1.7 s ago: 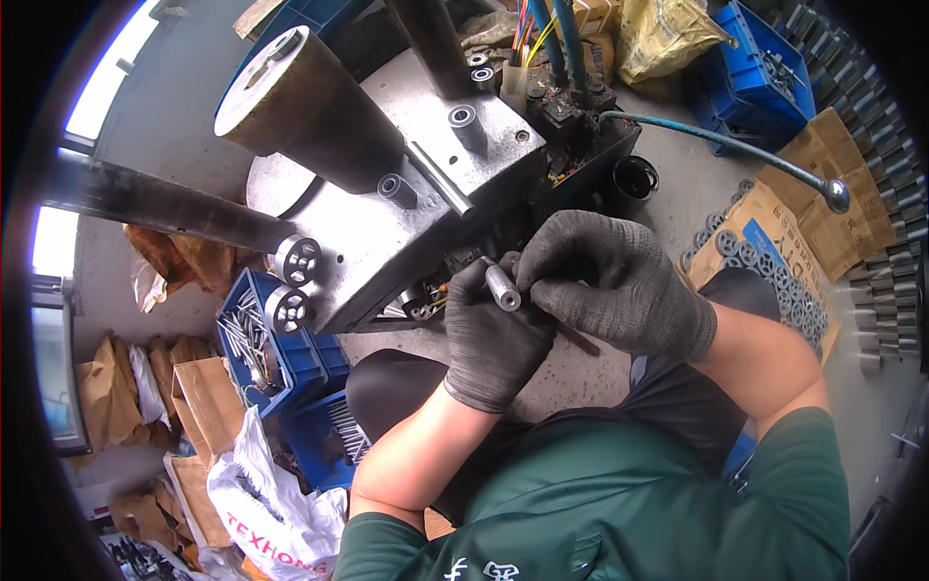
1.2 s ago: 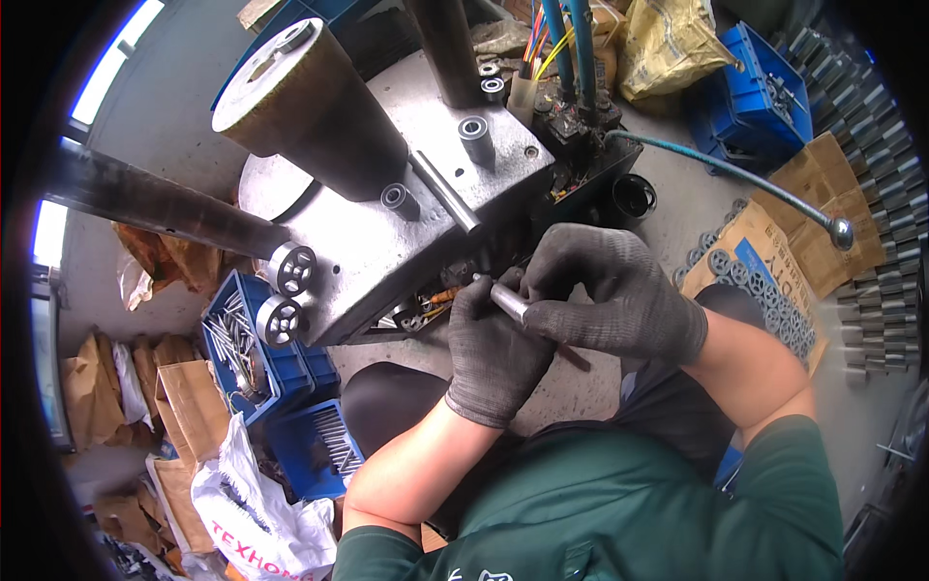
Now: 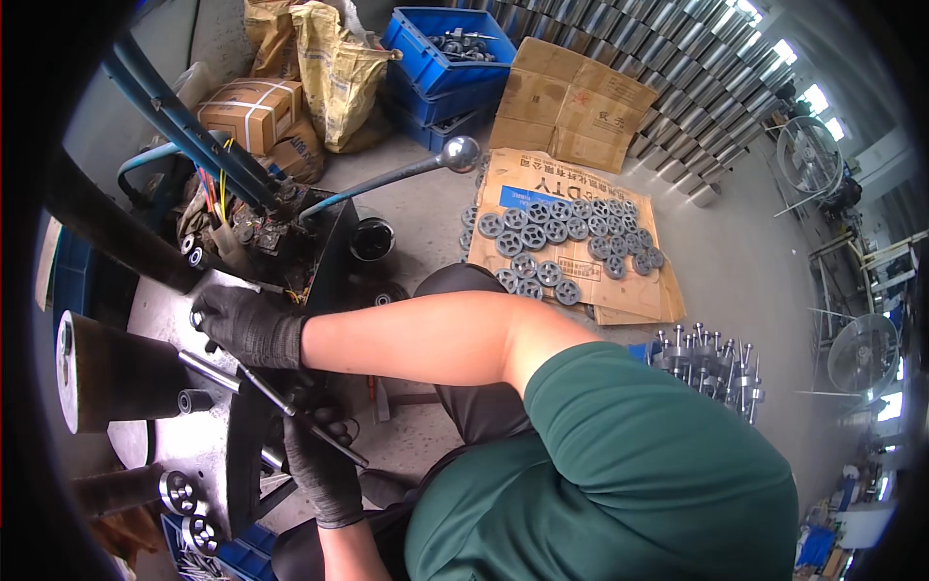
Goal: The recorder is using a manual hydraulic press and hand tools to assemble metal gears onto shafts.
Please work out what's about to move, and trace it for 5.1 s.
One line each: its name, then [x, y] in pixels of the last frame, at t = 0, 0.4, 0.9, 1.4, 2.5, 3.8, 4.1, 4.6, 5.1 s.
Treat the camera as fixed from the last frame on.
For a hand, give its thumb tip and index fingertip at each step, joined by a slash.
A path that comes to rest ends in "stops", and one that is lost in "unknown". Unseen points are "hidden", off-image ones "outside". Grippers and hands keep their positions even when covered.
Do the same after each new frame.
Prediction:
steel shaft: [302, 415] [309, 419] [333, 353] hidden [572, 287] hidden hidden [404, 193] [317, 399]
gray spoked metal gear: [568, 292] [568, 292] [568, 292] [568, 292] [562, 293] hidden hidden [432, 242] [374, 436]
small ball bearing: [199, 318] hidden hidden hidden hidden hidden hidden [395, 184] [303, 394]
left hand: [288, 412]/[307, 393] [291, 413]/[307, 392] [352, 390]/[337, 372] [401, 428]/[391, 407] [382, 455]/[371, 442] [394, 437]/[380, 424] [402, 422]/[388, 406] [382, 376]/[353, 354] [358, 390]/[361, 390]
right hand: [203, 325]/[199, 317] [255, 373]/[238, 353] [321, 382]/[326, 375] [549, 225]/[550, 232] [560, 281]/[564, 272] [530, 303]/[532, 288] [499, 297]/[497, 281] [421, 222]/[412, 218] [395, 338]/[377, 325]

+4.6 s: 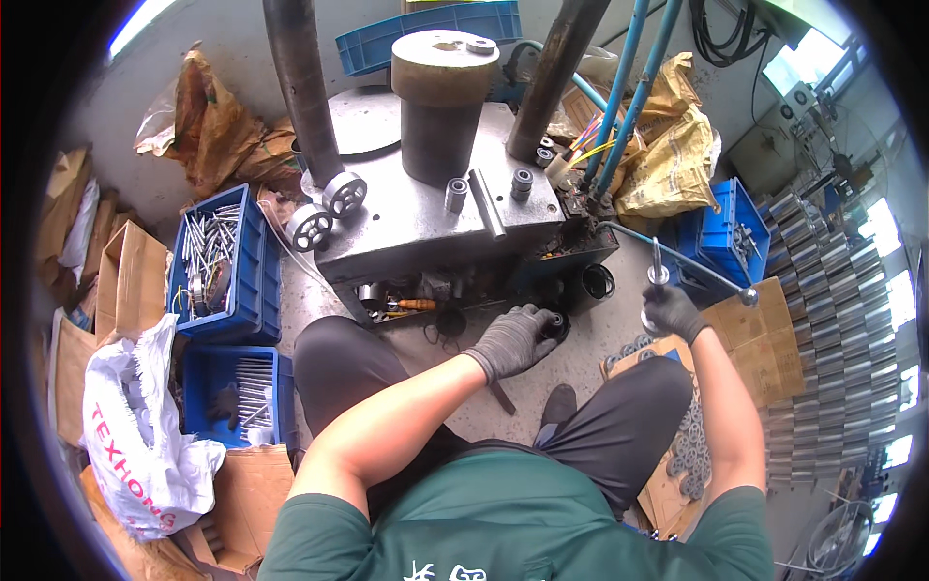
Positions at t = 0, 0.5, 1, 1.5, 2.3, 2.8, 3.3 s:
steel shaft: [656, 283] [508, 304] [507, 290] [495, 285] outside outside outside
long steel sleeve tube: [486, 203] [486, 203] [486, 203] [482, 186] outside outside outside
gray spoked metal gear: [655, 322] [533, 363] [536, 344] [511, 338] [408, 41] [420, 29] [442, 39]
small ball bearing: [658, 273] [503, 291] [501, 268] [491, 266] outside outside outside
left hand: [550, 347]/[549, 316] [540, 333]/[537, 336] [534, 312]/[538, 323] [519, 308]/[518, 318] [420, 6]/[419, 12] [432, 3]/[423, 12] [452, 6]/[436, 15]
right hand: [646, 308]/[644, 300] [586, 339]/[579, 322] [585, 334]/[581, 317] [581, 332]/[577, 319] [566, 329]/[557, 309] [561, 340]/[555, 318] [596, 326]/[591, 303]

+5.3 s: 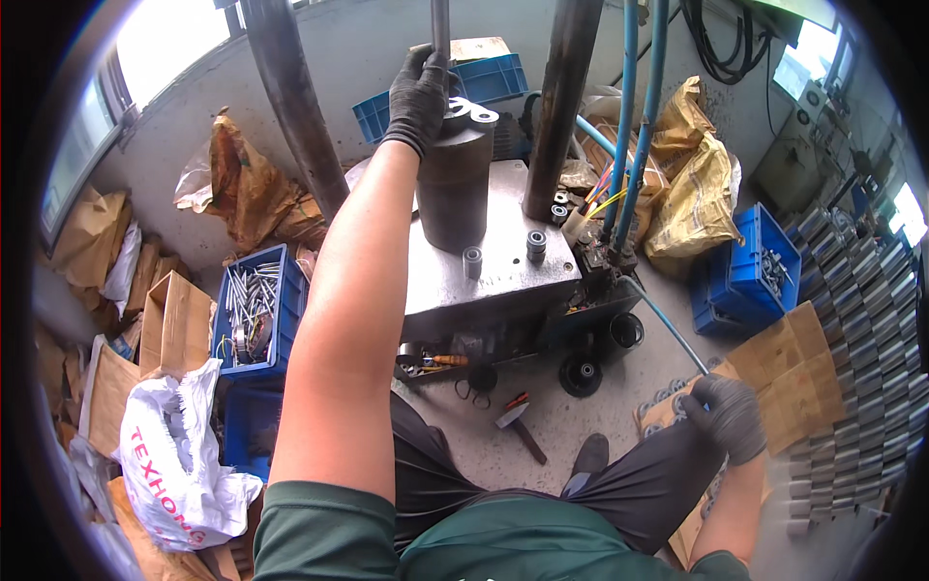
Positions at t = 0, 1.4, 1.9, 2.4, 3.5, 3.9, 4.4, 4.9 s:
steel shaft: [438, 80] [439, 79] [443, 82] [442, 93] [435, 94] stops
blue press lever with steel ball knob: [671, 327] [671, 326] [693, 244] [671, 332] [675, 319] stops
left hand: [444, 52]/[443, 51] [460, 72]/[442, 62] [460, 80]/[447, 69] [424, 64]/[439, 55] [421, 76]/[440, 68] stops
right hand: [691, 402]/[697, 395] [691, 396]/[698, 394] [747, 167]/[746, 161] [687, 410]/[687, 394] [706, 382]/[701, 372] [708, 377]/[702, 361] [709, 371]/[703, 354] [704, 377]/[699, 364]

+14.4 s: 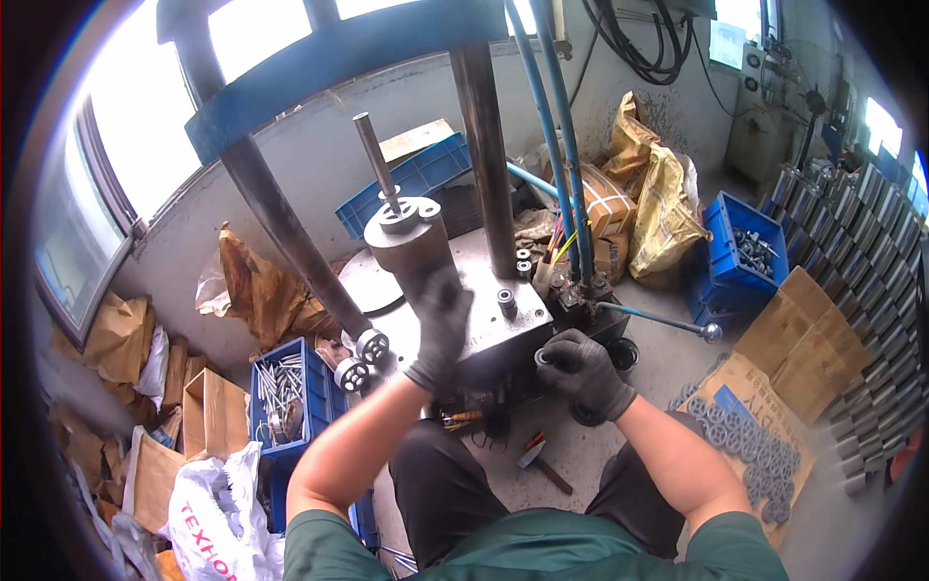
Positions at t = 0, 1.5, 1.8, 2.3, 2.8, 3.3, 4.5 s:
steel shaft: [393, 202] [368, 205] [383, 200] [393, 187] [383, 174] [400, 184] [413, 179]
long steel sleeve tube: [374, 153] [313, 197] [303, 196] [321, 145] [326, 134] [340, 129] [391, 92]
gray spoked metal gear: [398, 218] [366, 194] [366, 195] [382, 174] [385, 167] [397, 172] [417, 165]
small ball bearing: [543, 356] hidden hidden hidden hidden [422, 211] [422, 211]
blue press lever with steel ball knob: [655, 318] [655, 318] [655, 318] [655, 318] [647, 310] [631, 254] [642, 300]
left hand: [468, 297]/[458, 277] [363, 194]/[356, 175] [356, 187]/[358, 177] [380, 169]/[374, 167] [389, 164]/[395, 158] [398, 160]/[395, 158] [420, 152]/[408, 139]
right hand: [544, 371]/[545, 357] [415, 212]/[422, 206] [412, 216]/[417, 188] [446, 232]/[445, 215] [684, 327]/[678, 312] [634, 163]/[634, 157] [675, 290]/[669, 261]

